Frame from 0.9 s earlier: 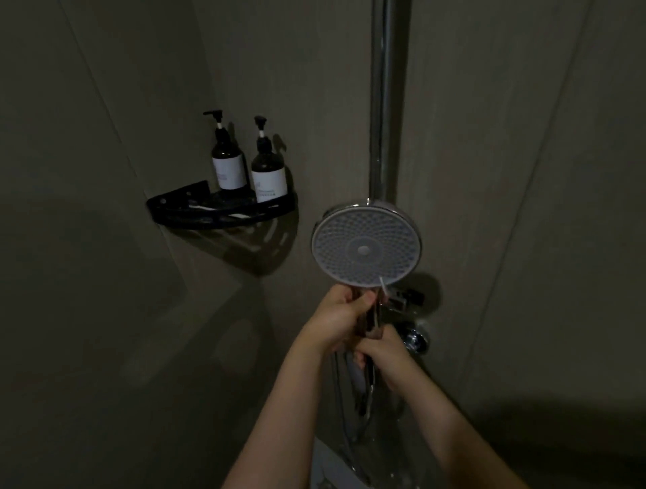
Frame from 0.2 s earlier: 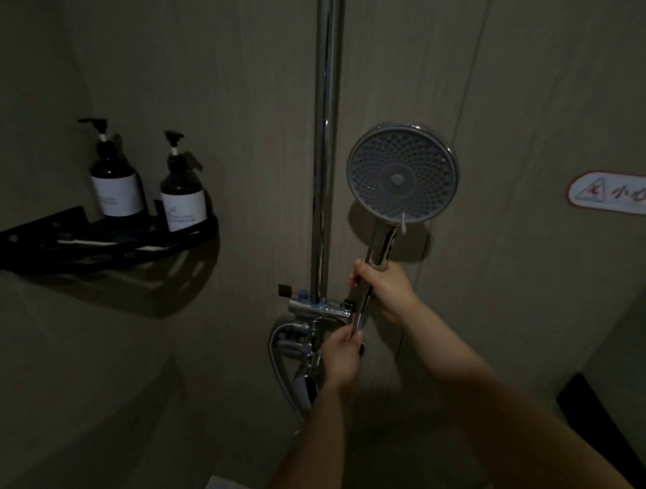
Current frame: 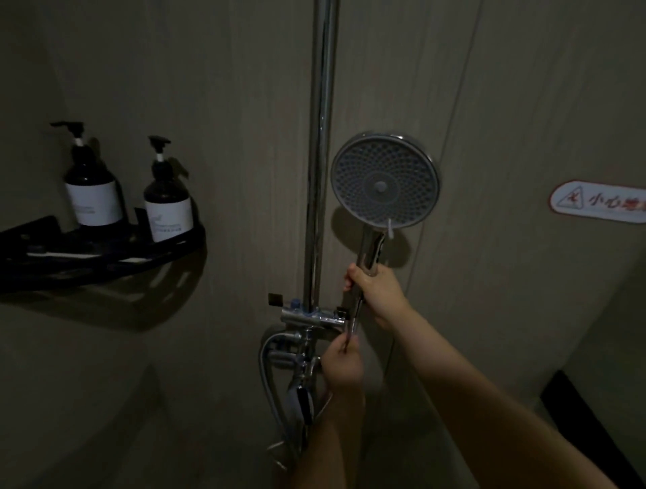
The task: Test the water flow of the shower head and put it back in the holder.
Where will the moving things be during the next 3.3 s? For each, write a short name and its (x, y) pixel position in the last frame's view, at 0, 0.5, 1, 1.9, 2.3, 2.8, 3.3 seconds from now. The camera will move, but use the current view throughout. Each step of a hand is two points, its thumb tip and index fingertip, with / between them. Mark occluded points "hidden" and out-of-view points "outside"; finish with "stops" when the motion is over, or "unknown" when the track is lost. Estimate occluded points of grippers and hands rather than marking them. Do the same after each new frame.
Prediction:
round chrome handheld shower head: (382, 199) (373, 197) (366, 202) (348, 199) (354, 223) (360, 222) (351, 223)
left hand: (354, 339)/(360, 332) (341, 333)/(345, 329) (336, 337)/(339, 331) (342, 330)/(346, 329) (340, 346)/(345, 344) (339, 336)/(346, 337) (343, 340)/(350, 344)
right hand: (346, 266)/(349, 275) (333, 259)/(334, 270) (329, 267)/(329, 279) (321, 270)/(322, 281) (323, 290)/(321, 305) (326, 291)/(321, 303) (349, 318)/(345, 330)

